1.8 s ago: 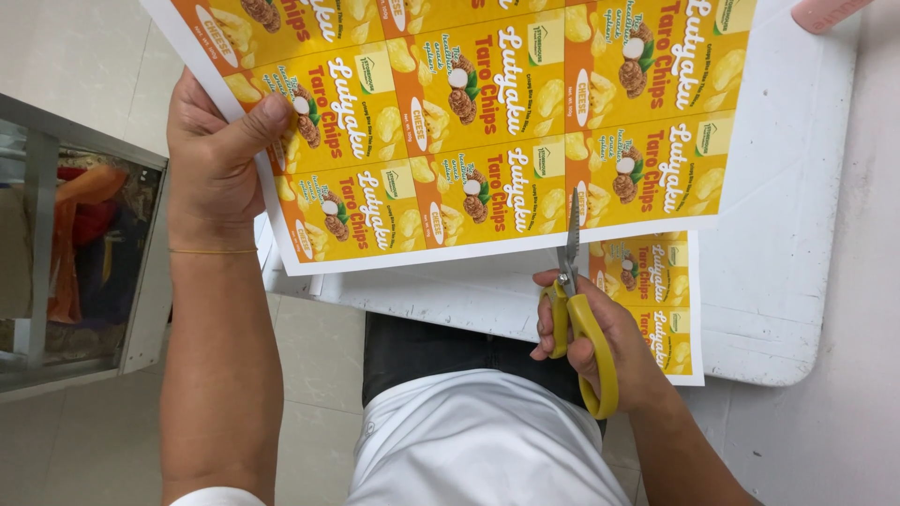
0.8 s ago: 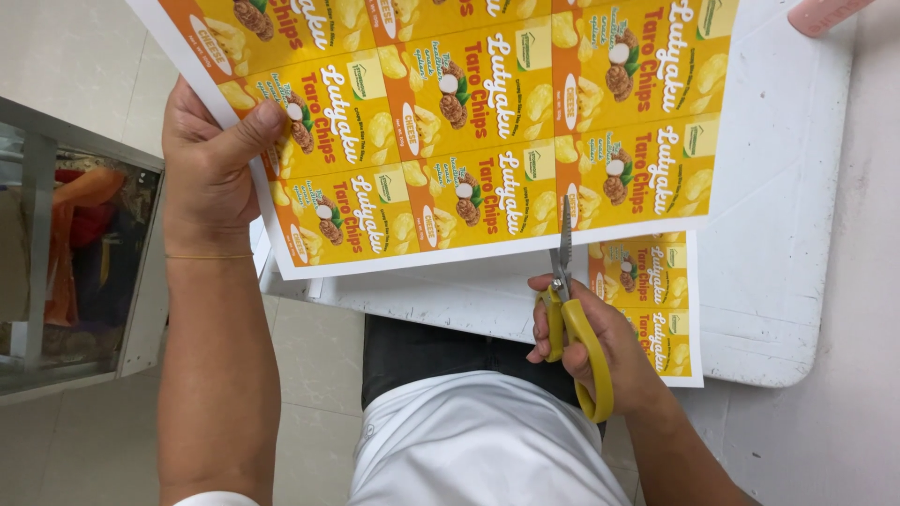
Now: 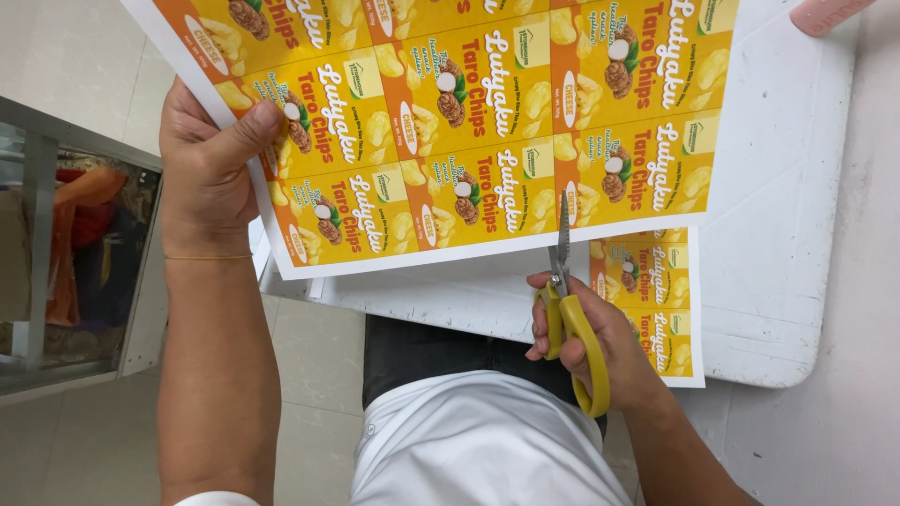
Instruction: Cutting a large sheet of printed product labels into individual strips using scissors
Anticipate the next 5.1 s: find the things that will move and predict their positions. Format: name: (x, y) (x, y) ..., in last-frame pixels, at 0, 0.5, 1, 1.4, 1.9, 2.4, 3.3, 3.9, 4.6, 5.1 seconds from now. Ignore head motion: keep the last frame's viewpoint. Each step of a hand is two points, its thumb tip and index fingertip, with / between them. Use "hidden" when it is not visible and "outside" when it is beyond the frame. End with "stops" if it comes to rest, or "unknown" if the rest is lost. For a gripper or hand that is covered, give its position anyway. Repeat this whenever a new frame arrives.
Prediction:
large sheet of yellow taro chips labels: (458, 74) (459, 71) (460, 73) (460, 73) (461, 75) (458, 71) (453, 60) (462, 51) (463, 51) (456, 57)
left hand: (276, 111)/(254, 50) (278, 110)/(258, 47) (279, 110)/(260, 49) (280, 110)/(261, 49) (280, 113)/(262, 54) (277, 114)/(259, 53) (264, 108)/(242, 42) (268, 108)/(244, 34) (268, 112)/(248, 71) (262, 114)/(237, 50)
right hand: (571, 350)/(529, 284) (574, 350)/(530, 283) (572, 352)/(529, 285) (570, 351)/(529, 285) (565, 352)/(534, 288) (543, 347)/(532, 290) (530, 350)/(529, 289) (564, 358)/(526, 288) (569, 343)/(530, 282) (556, 346)/(527, 283)

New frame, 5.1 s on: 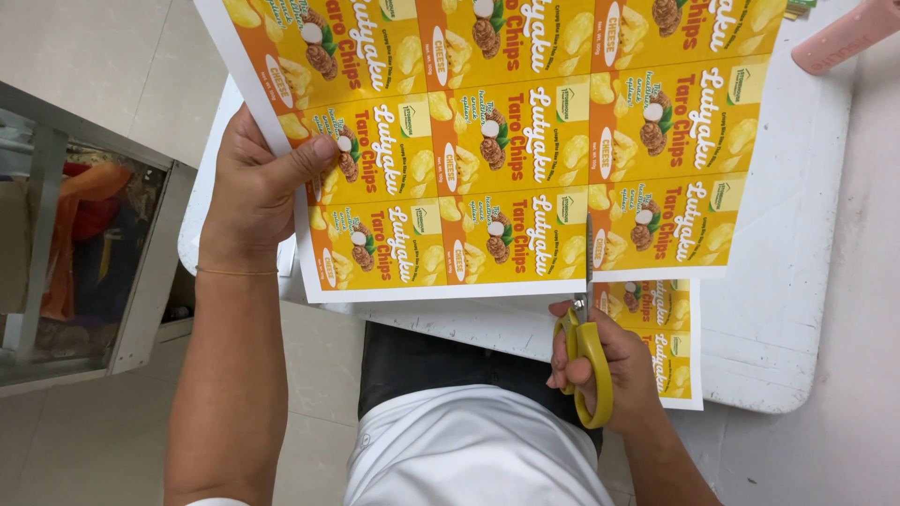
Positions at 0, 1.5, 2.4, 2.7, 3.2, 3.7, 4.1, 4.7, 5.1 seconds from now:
yellow-handled scissors: (584, 322) (603, 306) (605, 291) (603, 294) (611, 297) (607, 304) (604, 305) (595, 306) (596, 288)
large sheet of yellow taro chips labels: (499, 107) (515, 86) (515, 69) (509, 65) (523, 70) (520, 86) (520, 85) (505, 89) (501, 67)
left hand: (332, 144)/(319, 93) (350, 138)/(337, 86) (345, 125)/(332, 57) (337, 126)/(328, 57) (352, 129)/(340, 73) (348, 137)/(340, 78) (347, 137)/(341, 80) (337, 142)/(323, 89) (329, 127)/(319, 68)
right hand: (575, 374)/(551, 315) (595, 353)/(617, 319) (587, 333)/(620, 302) (600, 348)/(603, 252) (606, 331)/(576, 318) (597, 337)/(573, 321) (592, 337)/(569, 294) (575, 339)/(610, 331) (586, 323)/(604, 239)

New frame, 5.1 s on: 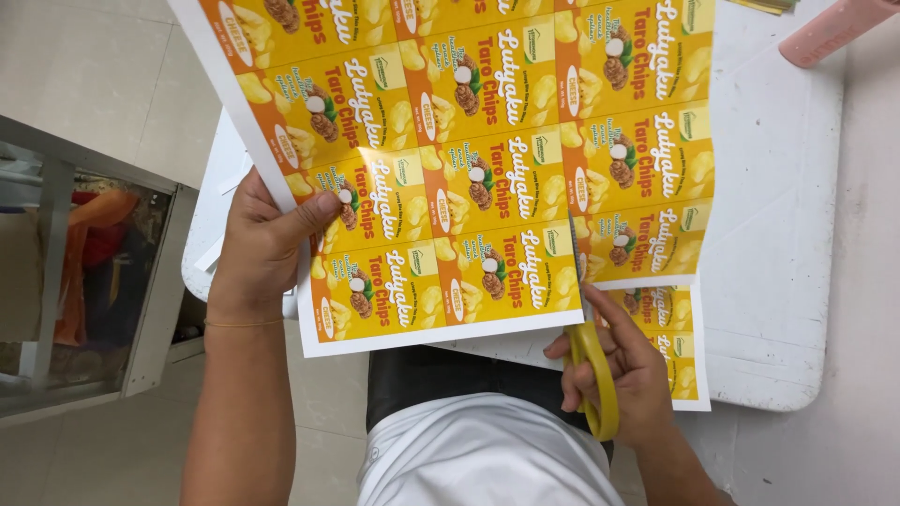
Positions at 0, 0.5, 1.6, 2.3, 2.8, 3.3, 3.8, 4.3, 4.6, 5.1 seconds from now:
yellow-handled scissors: (586, 336) (593, 331) (601, 352) (597, 351) (596, 352) (586, 350) (594, 342) (597, 320) stops
large sheet of yellow taro chips labels: (487, 145) (497, 165) (499, 173) (496, 174) (494, 174) (487, 176) (487, 175) (492, 186) stops
left hand: (337, 199)/(327, 149) (344, 221)/(335, 163) (346, 228)/(340, 174) (344, 229)/(337, 178) (343, 228)/(336, 175) (331, 231)/(324, 174) (336, 234)/(330, 179) (340, 245)/(336, 192) (338, 243)/(333, 187) (337, 244)/(331, 185)
right hand: (580, 370)/(590, 289) (586, 358)/(552, 301) (573, 378)/(573, 307) (569, 372)/(575, 306) (563, 369)/(572, 305) (566, 373)/(565, 306) (571, 364)/(562, 300) (570, 345)/(566, 295) (554, 363)/(566, 291) (567, 341)/(559, 291)

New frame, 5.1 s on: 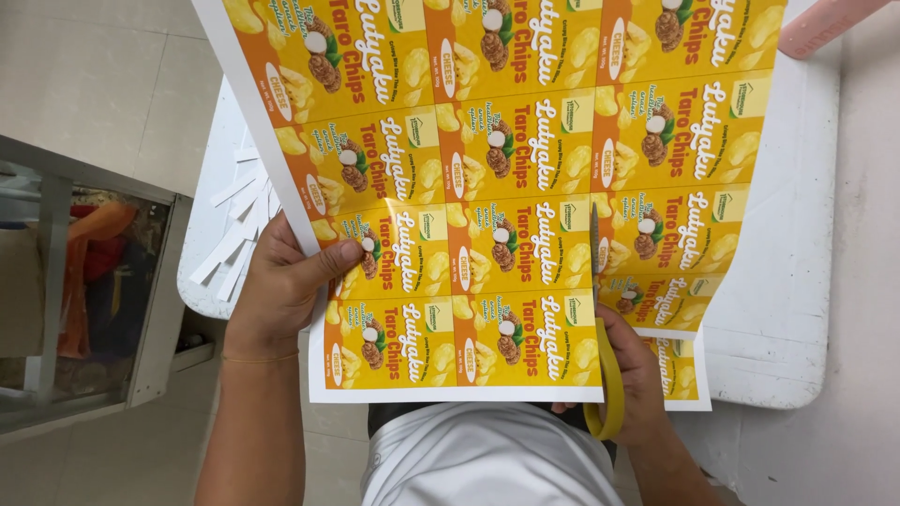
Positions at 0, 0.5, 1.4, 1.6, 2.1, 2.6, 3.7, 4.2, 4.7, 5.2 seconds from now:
yellow-handled scissors: (605, 340) (601, 341) (604, 336) (610, 334) (607, 330) (605, 325) (612, 312) (610, 303) (624, 279) (614, 277)
large sheet of yellow taro chips labels: (516, 200) (515, 198) (515, 204) (520, 204) (517, 201) (517, 203) (523, 218) (522, 211) (534, 228) (528, 223)
left hand: (360, 251)/(356, 191) (359, 249)/(357, 190) (359, 257)/(357, 199) (362, 257)/(363, 200) (357, 257)/(360, 203) (354, 256)/(354, 206) (357, 277)/(358, 217) (352, 270)/(354, 217) (364, 289)/(370, 232) (355, 285)/(360, 232)
right hand: (580, 359)/(573, 308) (570, 380)/(569, 307) (572, 350)/(572, 300) (626, 353)/(578, 294) (571, 346)/(578, 290) (574, 340)/(576, 286) (580, 312)/(576, 273) (568, 320)/(576, 263) (592, 281)/(584, 241) (578, 284)/(574, 240)

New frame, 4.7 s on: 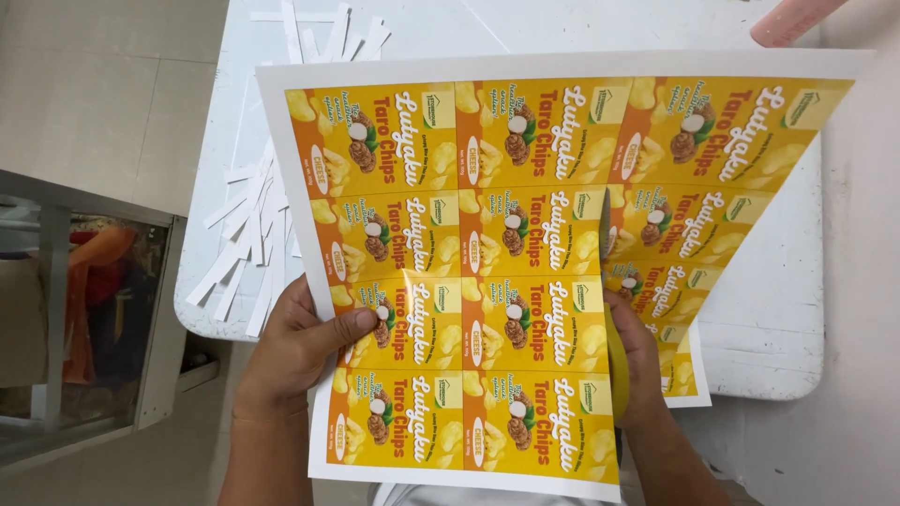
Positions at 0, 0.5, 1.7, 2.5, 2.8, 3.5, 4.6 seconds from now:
yellow-handled scissors: (613, 330) (604, 328) (554, 326) (600, 307) (596, 306) (593, 305) (605, 319)
large sheet of yellow taro chips labels: (530, 275) (525, 270) (485, 283) (515, 293) (513, 293) (512, 293) (523, 323)
left hand: (374, 320)/(383, 269) (365, 315)/(375, 269) (334, 278)/(307, 222) (343, 287)/(320, 206) (339, 287)/(316, 206) (336, 285)/(314, 203) (345, 305)/(330, 221)
right hand: (584, 331)/(577, 294) (571, 332)/(568, 292) (525, 348)/(528, 297) (569, 317)/(569, 274) (564, 319)/(566, 273) (554, 324)/(564, 263) (560, 331)/(571, 271)

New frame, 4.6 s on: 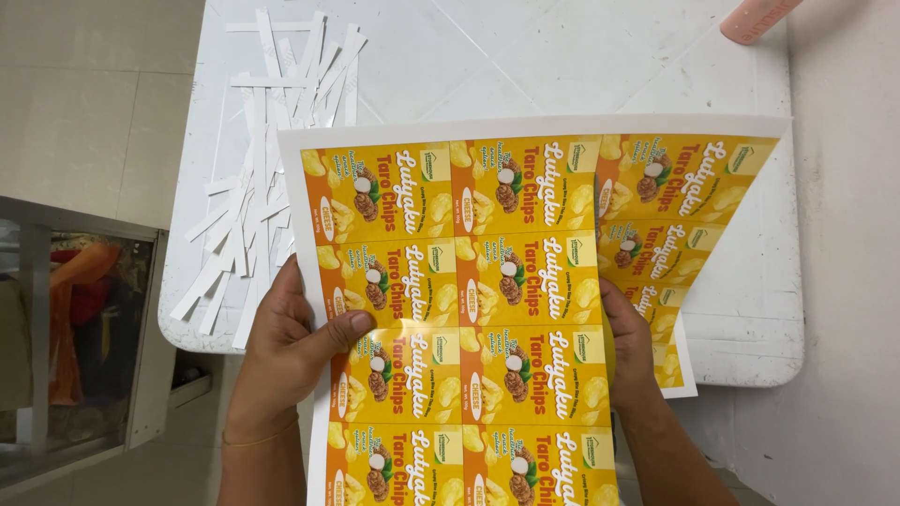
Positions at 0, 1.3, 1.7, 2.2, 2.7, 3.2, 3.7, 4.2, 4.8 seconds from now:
yellow-handled scissors: (605, 320) (652, 387) (660, 354) (656, 350) (648, 323) (655, 366) (692, 344) (697, 422) (558, 435)
large sheet of yellow taro chips labels: (529, 325) (566, 398) (551, 404) (543, 401) (474, 384) (492, 292) (530, 266) (497, 179) (502, 160)
single-column strip of yellow labels: hidden hidden hidden hidden (666, 309) (636, 359) stops
left hand: (366, 317)/(348, 243) (403, 352)/(402, 286) (403, 360)/(405, 291) (405, 357)/(405, 288) (388, 358)/(384, 294) (378, 279)/(350, 228) (425, 319)/(421, 275) (411, 249)/(400, 193) (419, 226)/(377, 133)
right hand: (564, 335)/(570, 278) (606, 389)/(617, 341) (627, 360)/(621, 331) (619, 356)/(618, 323) (651, 346)/(618, 319) (617, 408)/(626, 345) (629, 372)/(672, 337) (727, 489)/(640, 400) (562, 484)/(524, 406)

